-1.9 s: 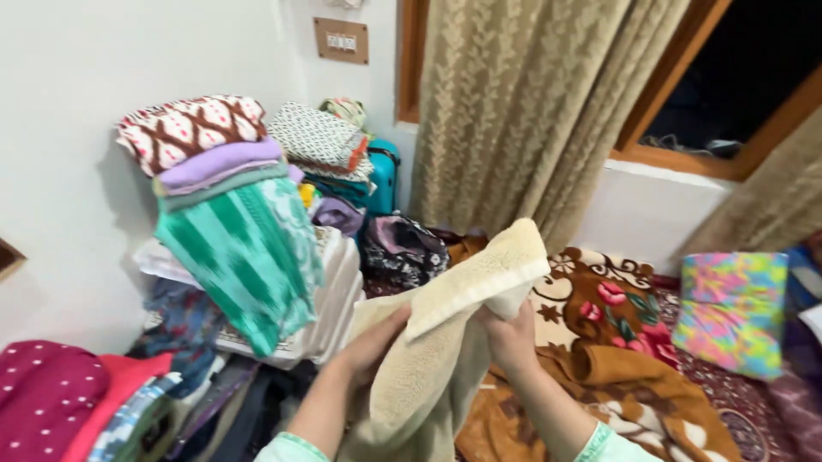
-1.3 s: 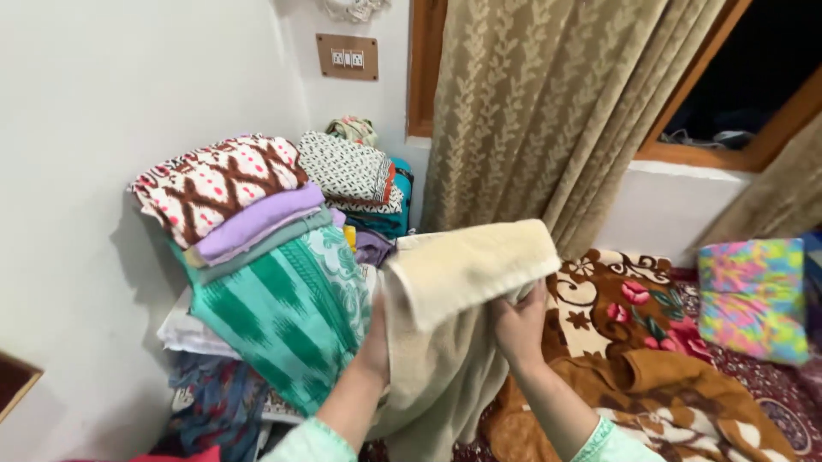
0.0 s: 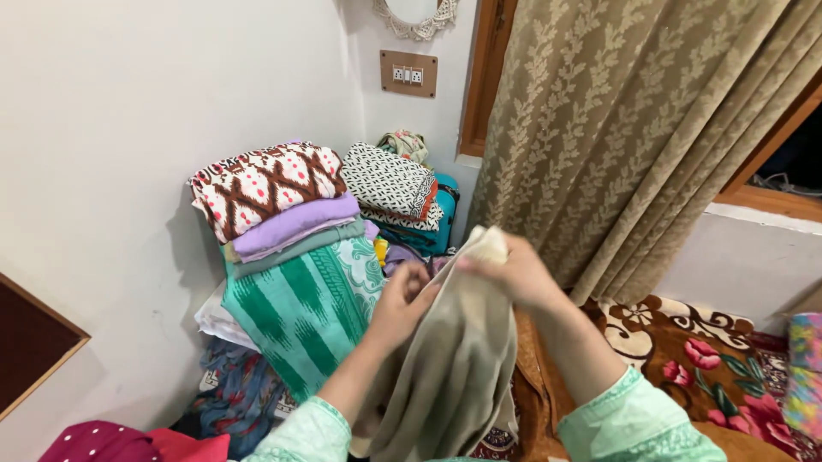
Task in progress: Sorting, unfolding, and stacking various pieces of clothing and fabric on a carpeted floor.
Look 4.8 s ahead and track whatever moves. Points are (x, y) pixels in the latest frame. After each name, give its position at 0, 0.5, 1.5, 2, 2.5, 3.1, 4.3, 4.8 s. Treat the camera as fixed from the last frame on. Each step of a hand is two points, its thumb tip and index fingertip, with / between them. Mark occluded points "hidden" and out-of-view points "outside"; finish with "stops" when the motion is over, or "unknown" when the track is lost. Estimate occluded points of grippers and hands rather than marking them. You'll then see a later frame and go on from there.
beige towel: (450, 353) (510, 293) (537, 391) (475, 346) (465, 343) (501, 313) (533, 312) (535, 249)
left hand: (437, 287)/(429, 281) (445, 347)/(434, 320) (417, 210)/(427, 202) (470, 258)/(478, 268) (444, 286)/(449, 258) (396, 296)/(407, 287) (478, 306)/(476, 287) (519, 255)/(528, 259)
right hand: (460, 270)/(461, 258) (549, 197)/(557, 193) (733, 303)/(721, 280) (531, 253)/(510, 254) (480, 266)/(474, 263) (555, 244)/(553, 242) (605, 244)/(604, 252) (559, 173)/(562, 178)

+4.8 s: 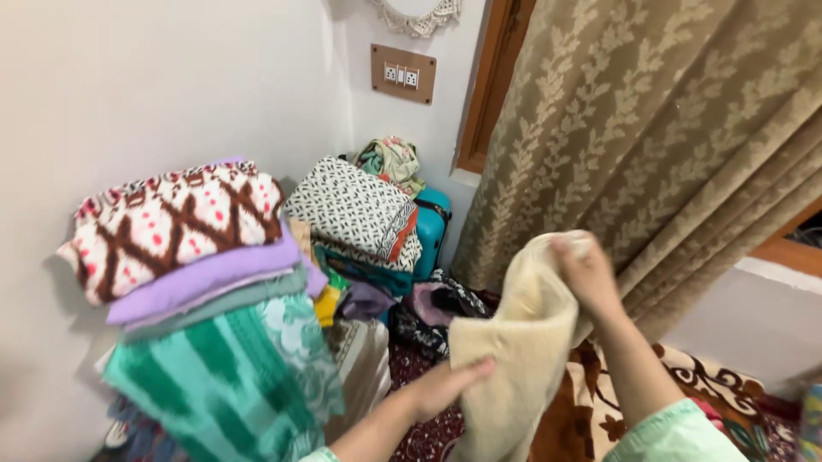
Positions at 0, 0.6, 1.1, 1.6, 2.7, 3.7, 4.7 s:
beige towel: (516, 346) (483, 224) (441, 174) (409, 170) (365, 216) (374, 186) (458, 119)
left hand: (490, 364)/(505, 358) (520, 210)/(533, 217) (334, 82)/(356, 75) (308, 213)/(310, 204) (295, 291)/(308, 273) (334, 180)/(305, 160) (396, 203)/(365, 189)
right hand: (562, 238)/(565, 241) (559, 292)/(519, 274) (557, 179)/(540, 170) (497, 122)/(490, 118) (394, 205)/(391, 196) (387, 160)/(402, 170) (472, 132)/(474, 120)

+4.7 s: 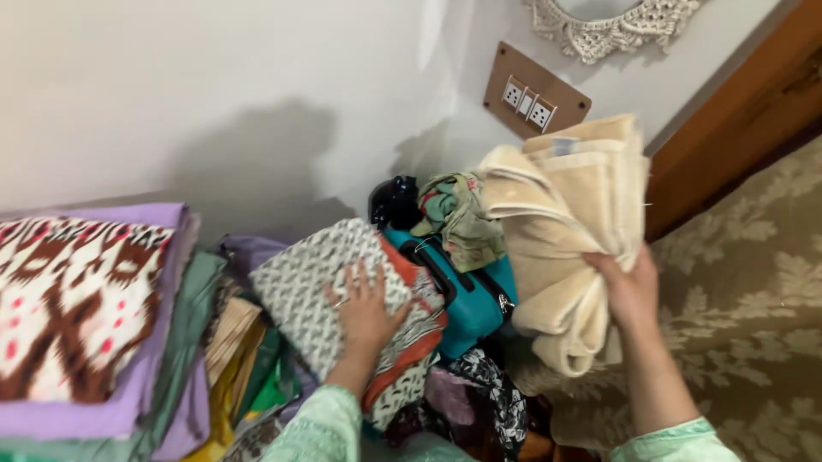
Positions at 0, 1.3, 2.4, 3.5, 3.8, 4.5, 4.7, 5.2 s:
beige towel: (572, 231) (432, 235) stops
pale green floral top: (459, 218) (468, 182) (662, 396) outside outside outside outside outside
black-and-white patterned cloth with orange border: (344, 298) (338, 263) hidden hidden hidden hidden hidden hidden
left hand: (414, 304)/(381, 262) (385, 278)/(357, 237) (428, 233)/(436, 206) outside outside outside outside outside
right hand: (591, 257)/(608, 232) (491, 146)/(494, 152) outside outside outside outside outside outside/(326, 452)

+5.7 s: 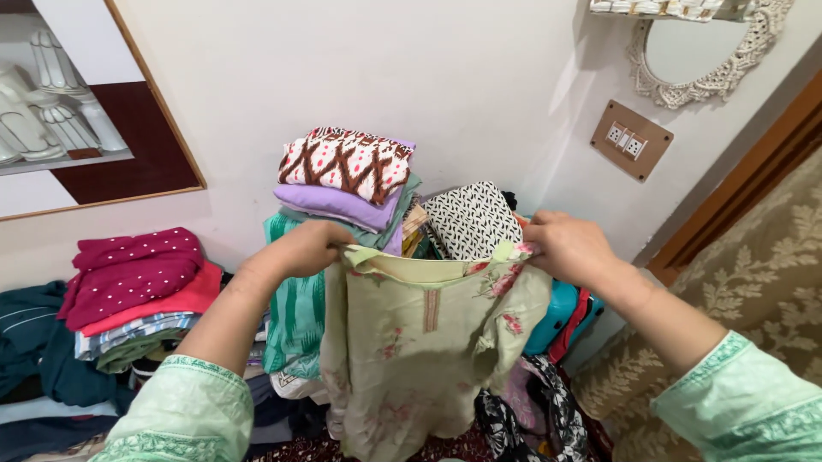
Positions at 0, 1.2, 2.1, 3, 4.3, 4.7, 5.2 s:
pale green floral top: (424, 346) (346, 291) (394, 308) (442, 250) (469, 351) (471, 316) (636, 236)
left hand: (337, 255)/(352, 248) (367, 281)/(365, 257) (378, 275)/(386, 258) (398, 260)/(430, 254) (445, 380)/(459, 273) (454, 309)/(459, 310) (517, 291)/(506, 290)
right hand: (527, 260)/(525, 244) (495, 249)/(494, 253) (480, 272)/(484, 262) (447, 147)/(407, 97) (498, 290)/(453, 302) (534, 318)/(538, 303) (625, 298)/(604, 291)

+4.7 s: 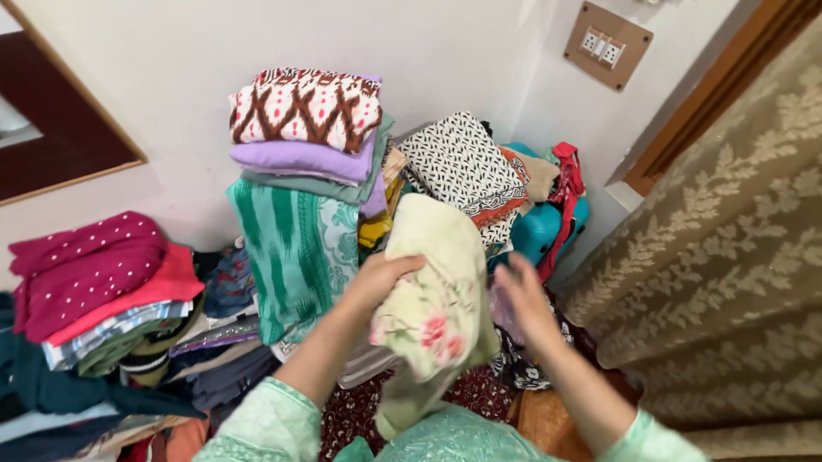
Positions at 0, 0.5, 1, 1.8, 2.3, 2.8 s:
pale green floral top: (434, 295) (602, 180) (614, 32) (506, 127) (604, 103) (604, 103)
left hand: (425, 269)/(431, 269) (488, 242)/(477, 242) (455, 242)/(454, 243) (362, 316)/(363, 313) (344, 350)/(348, 346) (332, 282)/(314, 275)
right hand: (506, 269)/(508, 253) (590, 238)/(571, 233) (591, 105)/(583, 99) (486, 185)/(483, 191) (470, 167)/(466, 169) (480, 103)/(486, 104)

